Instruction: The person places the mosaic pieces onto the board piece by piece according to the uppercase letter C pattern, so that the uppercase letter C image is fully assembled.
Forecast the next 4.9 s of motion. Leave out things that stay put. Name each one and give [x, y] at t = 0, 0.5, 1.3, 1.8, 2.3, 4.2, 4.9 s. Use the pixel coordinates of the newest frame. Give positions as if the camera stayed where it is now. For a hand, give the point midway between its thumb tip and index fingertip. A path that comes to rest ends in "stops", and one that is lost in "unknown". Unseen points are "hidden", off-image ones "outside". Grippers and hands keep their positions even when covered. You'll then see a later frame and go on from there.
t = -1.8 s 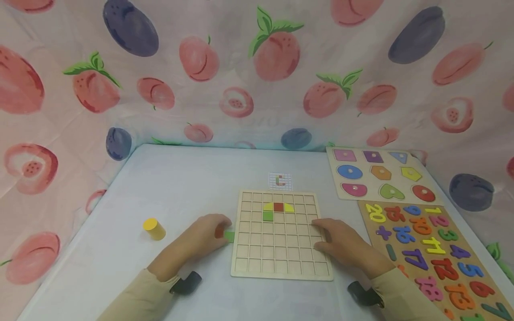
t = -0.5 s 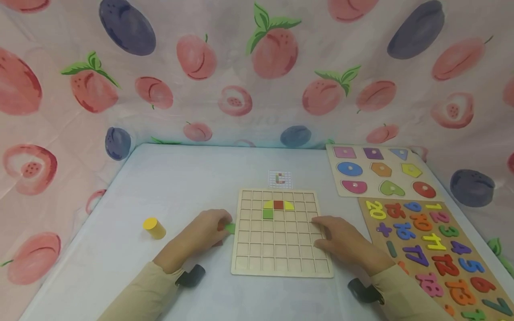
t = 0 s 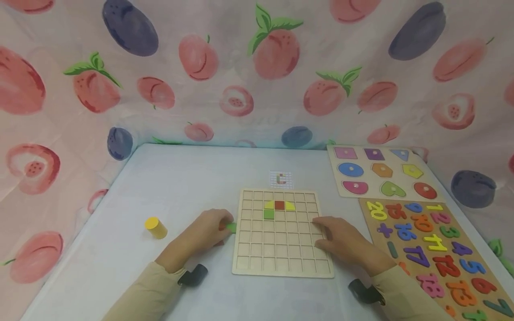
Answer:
green square tile: [231, 227] [237, 224] [262, 224] [269, 225] stops
left hand: [234, 227] [240, 222] [264, 221] [271, 224] [271, 225] [238, 221] [226, 224]

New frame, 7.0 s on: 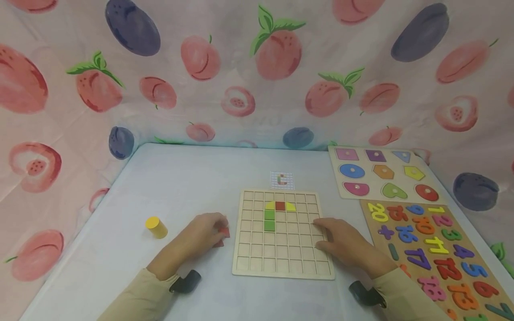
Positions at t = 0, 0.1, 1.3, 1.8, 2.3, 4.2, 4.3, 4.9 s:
red quarter-circle tile: [225, 233] [225, 232] [245, 227] [258, 231] [267, 236] stops
left hand: [230, 232] [230, 232] [249, 228] [264, 232] [272, 236] [274, 234] [273, 233] [252, 222]

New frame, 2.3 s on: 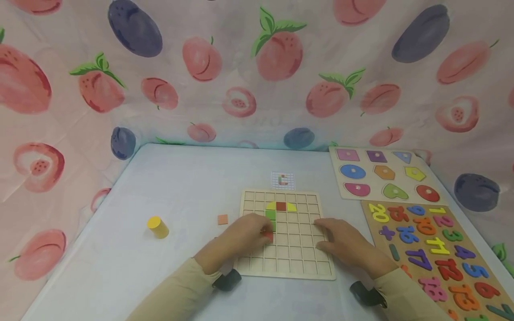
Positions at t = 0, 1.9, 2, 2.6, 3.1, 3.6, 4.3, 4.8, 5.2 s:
orange square tile: [222, 219] [222, 219] [222, 219] [222, 219] [222, 219] [222, 219] [222, 220] [227, 219] [246, 225]
left hand: [273, 236] [275, 234] [274, 234] [253, 222] [231, 219] [224, 217] [223, 218] [231, 217] [248, 223]

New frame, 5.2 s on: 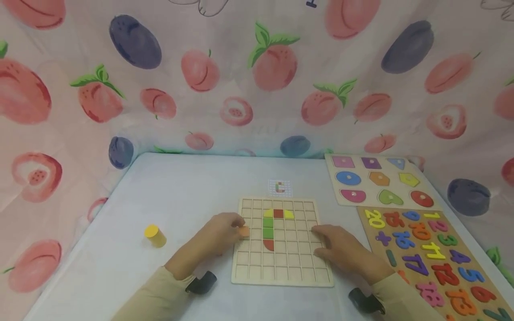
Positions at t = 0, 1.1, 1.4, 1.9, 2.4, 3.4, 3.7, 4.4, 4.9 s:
orange square tile: [243, 232] [277, 247] stops
left hand: [246, 230] [278, 244] [280, 244] [281, 244] [281, 244] [241, 237] [229, 240] [221, 248] [222, 245]

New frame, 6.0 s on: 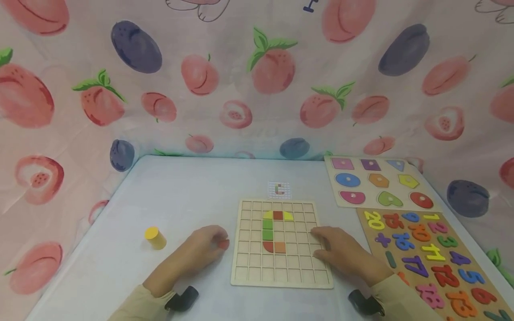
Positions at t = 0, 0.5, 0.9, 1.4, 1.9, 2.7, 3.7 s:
red quarter-circle tile: [223, 244] [251, 241] [264, 241] [278, 243] [285, 246] [291, 247] [291, 247]
left hand: [229, 243] [254, 241] [269, 241] [282, 242] [290, 244] stops

